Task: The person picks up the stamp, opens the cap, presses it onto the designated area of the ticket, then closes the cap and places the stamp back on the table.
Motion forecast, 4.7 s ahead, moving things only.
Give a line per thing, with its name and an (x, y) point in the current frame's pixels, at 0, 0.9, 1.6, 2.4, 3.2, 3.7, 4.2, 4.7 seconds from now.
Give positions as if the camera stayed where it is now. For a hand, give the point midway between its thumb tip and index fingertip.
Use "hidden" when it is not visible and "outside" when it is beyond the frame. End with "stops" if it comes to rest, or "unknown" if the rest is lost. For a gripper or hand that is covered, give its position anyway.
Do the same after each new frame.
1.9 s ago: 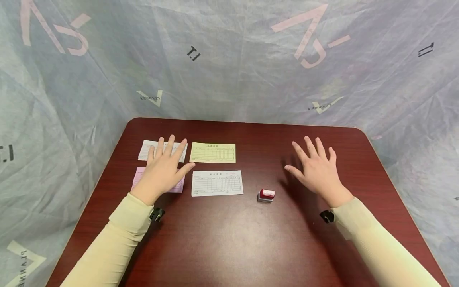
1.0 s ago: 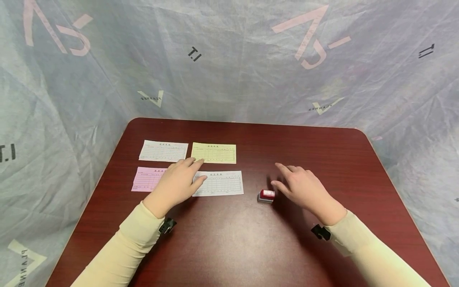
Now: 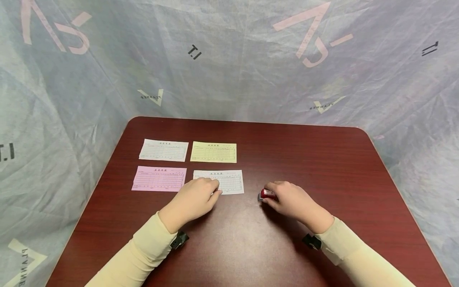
red and gray stamp: (266, 194) (262, 192) (250, 196) stops
light gray stamp cap: (262, 199) (256, 199) (241, 201) (241, 202) (241, 197) stops
left hand: (216, 194) (226, 201) (240, 205) stops
right hand: (266, 198) (263, 197) (250, 201) stops

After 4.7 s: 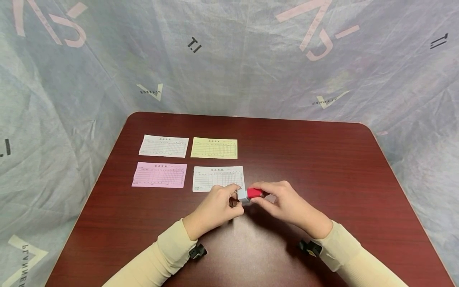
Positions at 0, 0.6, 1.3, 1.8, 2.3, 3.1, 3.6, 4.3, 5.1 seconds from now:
red and gray stamp: (253, 193) (252, 191) (253, 192) (254, 192) (253, 192) (260, 185) (263, 184) stops
light gray stamp cap: (242, 194) (242, 192) (242, 192) (242, 192) (240, 192) (242, 204) (251, 213) (253, 218) (256, 221)
left hand: (240, 203) (240, 202) (243, 197) (244, 196) (243, 196) (243, 207) (253, 217) (251, 221) (250, 224)
right hand: (250, 197) (251, 195) (252, 194) (252, 194) (252, 194) (259, 189) (263, 187) stops

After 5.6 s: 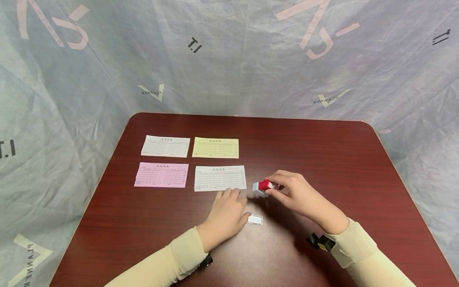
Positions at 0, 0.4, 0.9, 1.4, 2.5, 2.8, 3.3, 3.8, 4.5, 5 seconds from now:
red and gray stamp: (264, 187) (263, 186) (264, 186) (263, 185) (262, 187) (259, 188) (256, 188) stops
white paper ticket: (220, 179) (220, 179) (220, 179) (221, 178) (233, 185) (236, 186) stops
left hand: (247, 211) (233, 199) (220, 198) (219, 199) (226, 205) (228, 207) stops
right hand: (265, 189) (263, 188) (265, 187) (266, 186) (264, 187) (261, 188) (256, 189) stops

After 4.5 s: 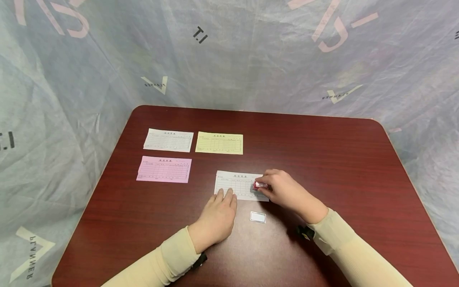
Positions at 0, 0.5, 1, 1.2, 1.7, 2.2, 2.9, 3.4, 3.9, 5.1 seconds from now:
red and gray stamp: (257, 186) (257, 185) (257, 185) (257, 185) (257, 185) (257, 185) (257, 187) (270, 187) (275, 194) (281, 199)
white paper ticket: (241, 186) (241, 186) (241, 186) (241, 186) (241, 186) (241, 186) (241, 186) (243, 185) (249, 182) (265, 176)
right hand: (257, 187) (257, 187) (257, 187) (258, 187) (257, 186) (257, 187) (258, 187) (274, 186) (278, 194) (285, 199)

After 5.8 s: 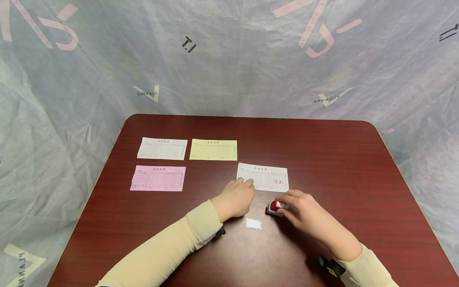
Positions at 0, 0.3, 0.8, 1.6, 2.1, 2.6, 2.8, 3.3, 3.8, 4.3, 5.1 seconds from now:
red and gray stamp: (275, 206) (275, 207) (276, 208) (278, 218) (278, 219) (280, 219) stops
white paper ticket: (263, 177) (264, 176) (267, 174) (270, 169) (272, 166) (275, 161) (275, 160) (276, 156) stops
left hand: (251, 197) (252, 196) (255, 194) (257, 190) (261, 187) (264, 181) (264, 181) (266, 177) (267, 172) stops
right hand: (278, 205) (278, 206) (279, 208) (278, 219) (278, 221) (280, 220) (279, 220) (279, 220) (281, 220) stops

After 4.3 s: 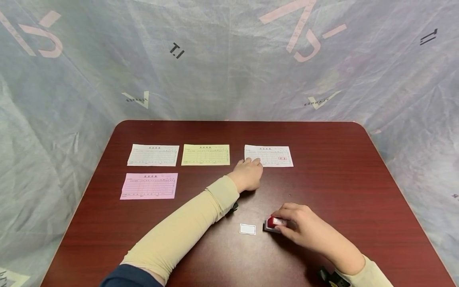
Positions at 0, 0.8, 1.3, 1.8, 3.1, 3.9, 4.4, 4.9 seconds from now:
red and gray stamp: (273, 223) (275, 223) (276, 220) (274, 219) (272, 215) stops
left hand: (260, 174) (261, 173) (264, 176) (256, 189) (241, 210) (238, 211) (232, 203) (224, 195)
right hand: (274, 224) (276, 224) (278, 221) (276, 221) (275, 215) stops

